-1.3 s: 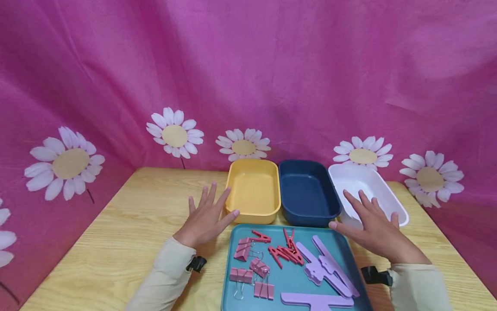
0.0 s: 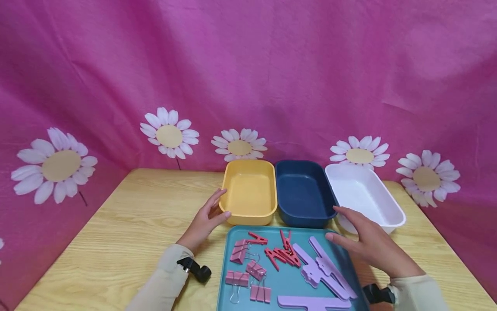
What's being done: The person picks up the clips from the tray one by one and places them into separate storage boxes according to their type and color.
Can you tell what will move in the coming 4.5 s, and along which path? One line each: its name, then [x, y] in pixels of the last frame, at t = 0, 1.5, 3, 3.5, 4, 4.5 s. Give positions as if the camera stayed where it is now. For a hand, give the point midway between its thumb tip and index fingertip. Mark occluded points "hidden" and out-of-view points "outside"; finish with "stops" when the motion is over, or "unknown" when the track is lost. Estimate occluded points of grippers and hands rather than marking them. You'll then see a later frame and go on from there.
purple bag clip: [332, 267] [331, 266] [326, 257] [326, 247] [329, 244] [327, 242]
right hand: [329, 218] [339, 267] [335, 258] [332, 246] [331, 243] [327, 240]

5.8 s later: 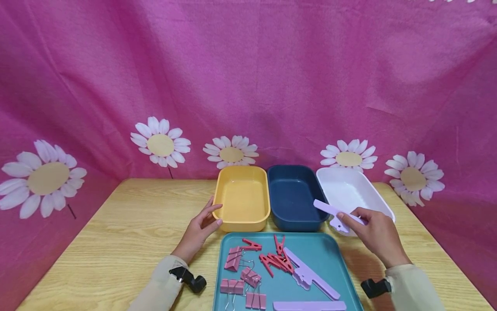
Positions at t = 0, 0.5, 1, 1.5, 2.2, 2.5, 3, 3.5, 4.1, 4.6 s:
purple bag clip: [340, 215] [343, 205] [353, 200] [356, 199] [354, 211] [354, 208] [338, 207] stops
right hand: [341, 215] [346, 205] [356, 203] [360, 204] [356, 203] [361, 200] [365, 197] [356, 191] [342, 197] [321, 222]

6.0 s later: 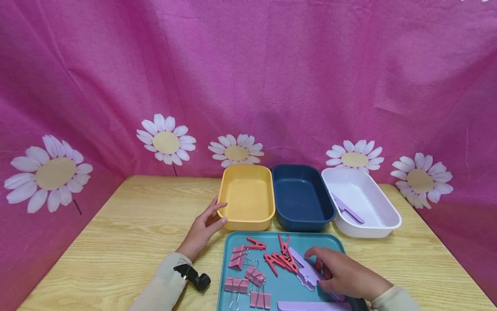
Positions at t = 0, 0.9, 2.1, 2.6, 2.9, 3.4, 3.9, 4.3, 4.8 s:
purple bag clip: [312, 273] [312, 270] [315, 261] [315, 255] [315, 254] [317, 248] [320, 246] [325, 236] [330, 225]
right hand: [309, 267] [313, 265] [315, 258] [316, 252] [317, 249] [319, 247] [318, 245] [326, 237] [334, 223]

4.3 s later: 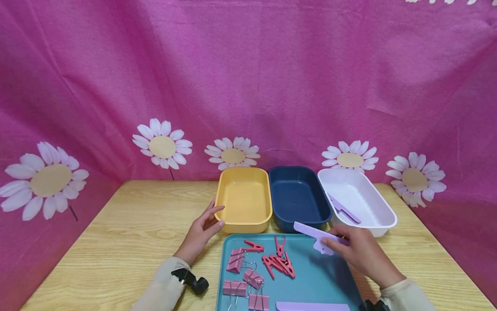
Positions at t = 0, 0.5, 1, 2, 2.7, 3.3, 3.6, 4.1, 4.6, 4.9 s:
purple bag clip: [322, 237] [327, 225] [336, 216] [347, 204] [351, 200] [347, 208] [347, 211] [347, 209] [348, 210] [351, 207]
right hand: [323, 237] [331, 223] [339, 214] [352, 204] [360, 204] [355, 207] stops

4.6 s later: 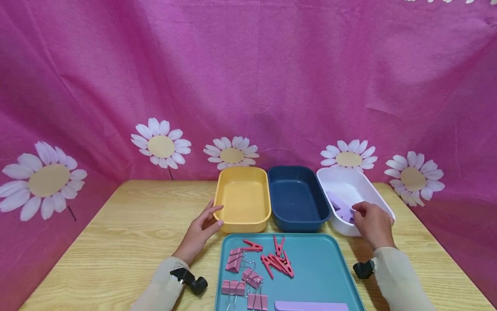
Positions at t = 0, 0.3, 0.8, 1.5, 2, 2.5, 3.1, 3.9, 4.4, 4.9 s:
right hand: [352, 207] [351, 208] [348, 208] [341, 205] [336, 218] [330, 240] [319, 263] [320, 292] [316, 302] [316, 303]

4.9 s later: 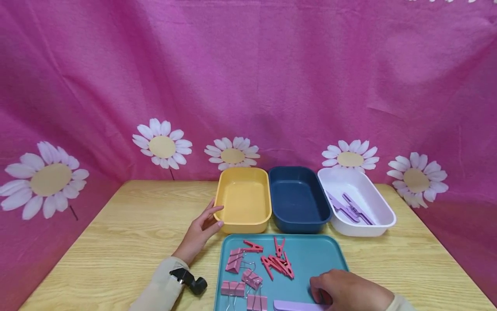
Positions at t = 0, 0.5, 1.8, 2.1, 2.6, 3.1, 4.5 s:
purple bag clip: [309, 308] [309, 306] [305, 292] [304, 290] [302, 278] [301, 264] [329, 222]
right hand: [316, 305] [315, 305] [309, 282] [310, 280] [306, 273] [305, 260] [333, 221]

